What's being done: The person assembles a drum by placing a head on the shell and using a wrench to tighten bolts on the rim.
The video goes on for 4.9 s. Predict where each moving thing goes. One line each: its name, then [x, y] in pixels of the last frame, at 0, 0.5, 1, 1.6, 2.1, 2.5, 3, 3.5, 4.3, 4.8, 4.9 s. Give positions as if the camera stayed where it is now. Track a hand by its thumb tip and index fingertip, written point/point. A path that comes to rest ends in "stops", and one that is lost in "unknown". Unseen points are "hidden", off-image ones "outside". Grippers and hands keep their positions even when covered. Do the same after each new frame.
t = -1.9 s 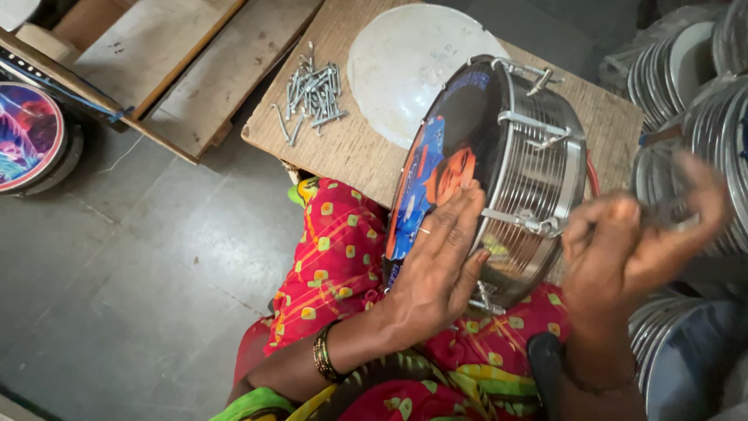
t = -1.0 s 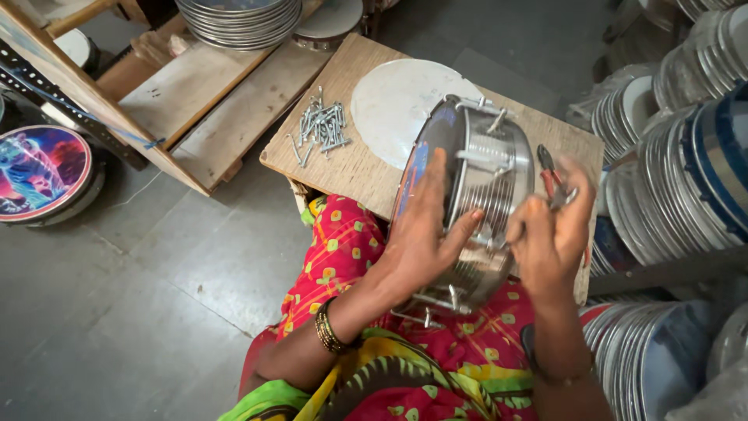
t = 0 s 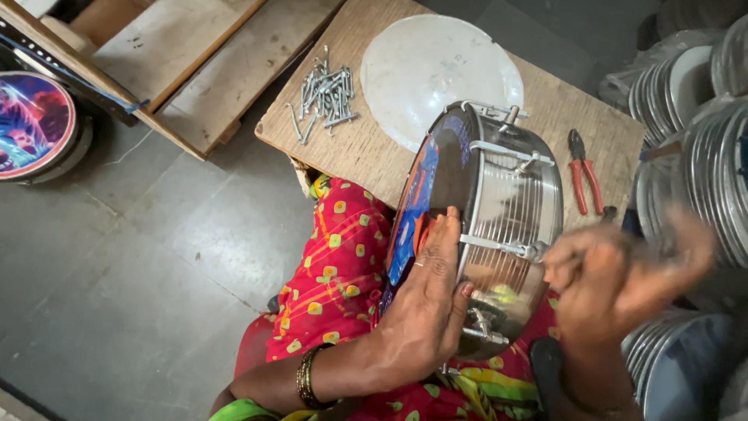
steel wrench: [619, 257] [645, 292] [579, 210] [565, 203] [610, 292] [573, 204] [620, 264] [637, 270] [636, 277] [571, 205] [578, 211]
left hand: [465, 286]/[447, 217] [464, 291]/[443, 225] [463, 285]/[446, 233] [464, 288]/[448, 234] stops
right hand: [607, 238]/[654, 204] [617, 252]/[649, 249] [593, 176]/[608, 137] [573, 173]/[574, 138] [613, 278]/[663, 267] [572, 177]/[563, 143] [615, 243]/[658, 207] [634, 262]/[688, 232] [635, 263]/[691, 236] [573, 179]/[571, 146] [587, 180]/[590, 146]

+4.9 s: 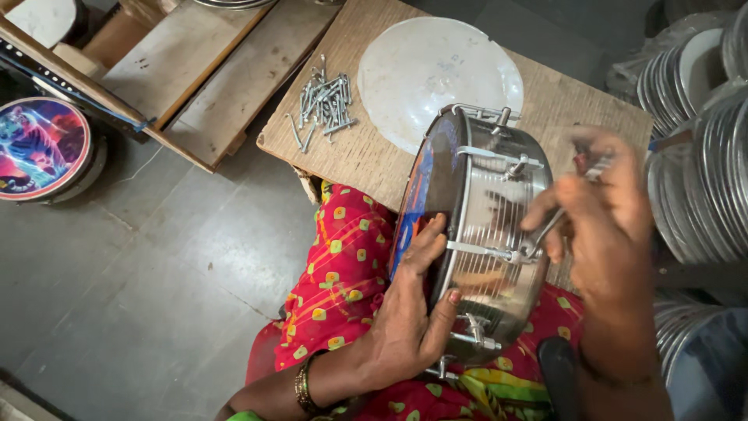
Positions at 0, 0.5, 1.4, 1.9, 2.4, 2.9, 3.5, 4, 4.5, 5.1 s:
steel drum with printed head: [472, 232] [476, 227] [478, 228] [473, 234] [478, 224] [479, 230] [472, 223] [478, 222] [463, 249] [452, 253]
steel wrench: [566, 207] [598, 254] [588, 231] [609, 286] [569, 307] [553, 206] [585, 294] [578, 218] [584, 238] [597, 243]
left hand: [451, 290]/[436, 237] [455, 291]/[442, 234] [453, 294]/[442, 237] [448, 295]/[436, 240] [450, 293]/[439, 238] [447, 291]/[436, 235] [447, 289]/[435, 233] [448, 284]/[439, 225] [448, 284]/[426, 212] [454, 284]/[417, 205]
right hand: [573, 175]/[576, 142] [600, 231]/[628, 203] [589, 209]/[607, 174] [598, 274]/[648, 253] [575, 311]/[635, 309] [560, 178]/[561, 138] [581, 295]/[629, 294] [577, 203]/[598, 166] [595, 220]/[631, 178] [612, 214]/[635, 185]

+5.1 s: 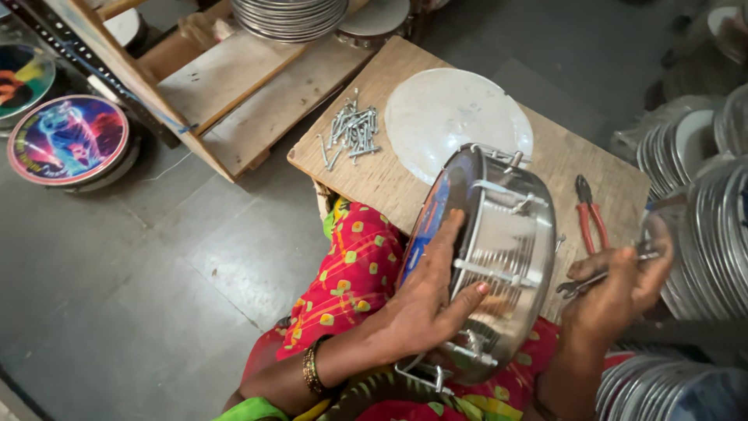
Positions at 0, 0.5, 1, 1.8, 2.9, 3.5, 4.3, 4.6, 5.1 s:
steel drum with printed head: [479, 262] [479, 281] [451, 243] [507, 246] [540, 234] [543, 234] [539, 226] [533, 228] [539, 226]
steel wrench: [608, 272] hidden hidden hidden [627, 272] [681, 344] [662, 305] [682, 301] [638, 349]
left hand: [479, 290]/[449, 216] [491, 259]/[465, 191] [461, 239]/[469, 189] [465, 278]/[491, 210] [528, 261]/[551, 250] [545, 265]/[558, 255] [535, 286]/[562, 228] [528, 284]/[555, 227] [536, 279]/[555, 217]
right hand: [623, 246]/[643, 223] [572, 256]/[582, 242] [485, 172]/[487, 160] [599, 226]/[591, 219] [631, 256]/[636, 246] [735, 350]/outside [687, 284]/[700, 278] [724, 292]/[723, 286] [654, 342]/[700, 342]

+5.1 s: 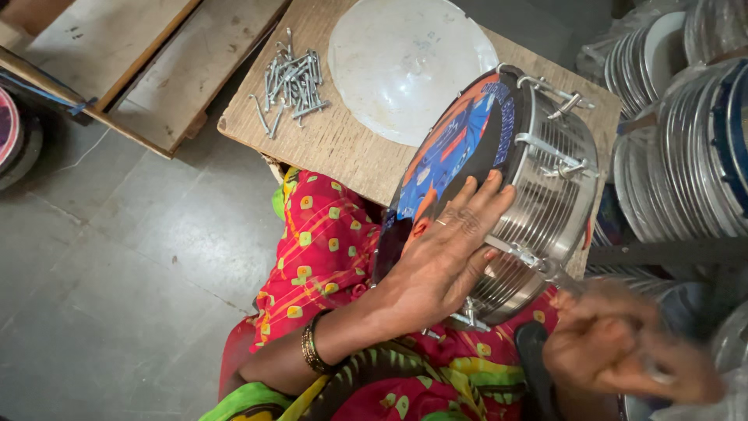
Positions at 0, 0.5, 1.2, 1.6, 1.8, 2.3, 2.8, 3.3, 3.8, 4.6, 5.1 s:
steel wrench: [602, 313] [646, 251] [617, 284] [645, 256] [591, 325] [594, 215] [588, 318] [605, 320] [561, 330] [603, 322] [626, 264]
left hand: [493, 254]/[506, 187] [483, 244]/[465, 174] [487, 252]/[475, 182] [484, 249]/[470, 183] [480, 248]/[466, 182] [486, 252]/[473, 181] [488, 249]/[476, 181] [489, 252]/[478, 178] [489, 255]/[477, 182] [487, 251]/[474, 184] [491, 247]/[481, 178]
right hand: [618, 303]/[664, 303] [676, 231]/[703, 208] [629, 280]/[660, 260] [659, 227]/[676, 209] [584, 321]/[598, 321] [605, 177]/[603, 160] [569, 323]/[593, 328] [578, 330]/[577, 320] [534, 321]/[545, 311] [603, 323]/[689, 342] [617, 256]/[702, 222]

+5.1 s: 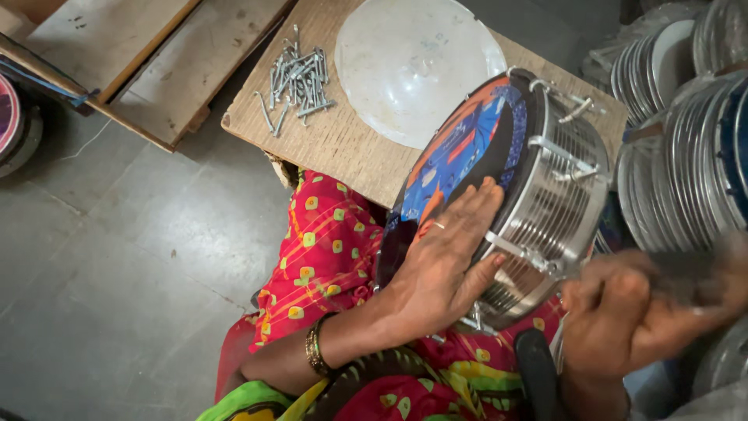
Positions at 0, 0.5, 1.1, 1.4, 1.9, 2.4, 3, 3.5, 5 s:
steel drum with printed head: [498, 199] [494, 211] [494, 201] [494, 207] [492, 200] [503, 193] [493, 207] [492, 196] [490, 185]
steel wrench: [637, 281] [639, 307] [643, 261] [619, 227] [638, 312] [653, 292] [581, 365] [584, 345] [626, 325]
left hand: [499, 258]/[492, 187] [496, 253]/[486, 186] [499, 255]/[489, 185] [496, 258]/[488, 188] [497, 256]/[488, 186] [494, 275]/[489, 202] [494, 270]/[485, 198] [497, 268]/[488, 194] [499, 275]/[491, 196]
right hand: [628, 273]/[717, 242] [642, 298]/[744, 290] [639, 241]/[721, 198] [631, 206]/[677, 159] [629, 276]/[713, 261] [674, 286]/[730, 272] [558, 357]/[590, 362] [572, 346]/[596, 343] [626, 319]/[621, 311]

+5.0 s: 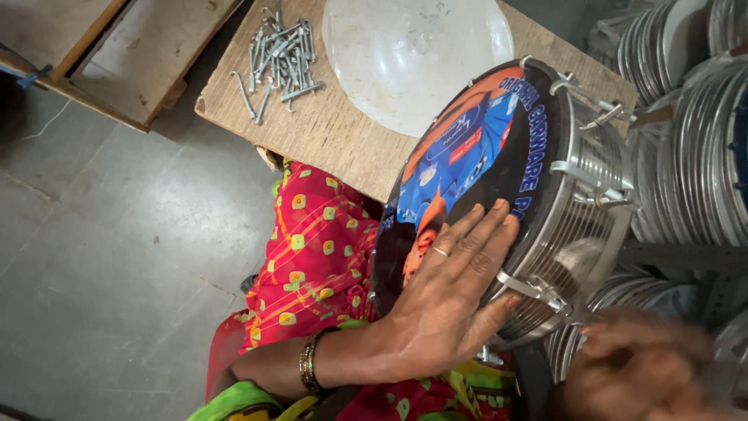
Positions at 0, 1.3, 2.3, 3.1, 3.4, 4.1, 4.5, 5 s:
steel drum with printed head: [506, 205] [500, 285] [501, 280] [499, 276] [502, 275] [498, 274] [504, 273] [510, 274]
steel wrench: [643, 351] [723, 362] [655, 393] [665, 368] [690, 323] [650, 384] [672, 249] [661, 353]
left hand: [513, 306]/[508, 218] [506, 293]/[498, 239] [506, 326]/[478, 261] [503, 316]/[475, 256] [504, 327]/[481, 268] [502, 321]/[477, 259] [508, 304]/[489, 247] [508, 305]/[487, 250]
right hand: [644, 346]/[637, 334] [731, 367]/outside [674, 384]/[739, 403] [670, 362]/[741, 378] [703, 305]/outside [656, 365]/[721, 395] [686, 218]/[721, 178] [669, 351]/[729, 360]

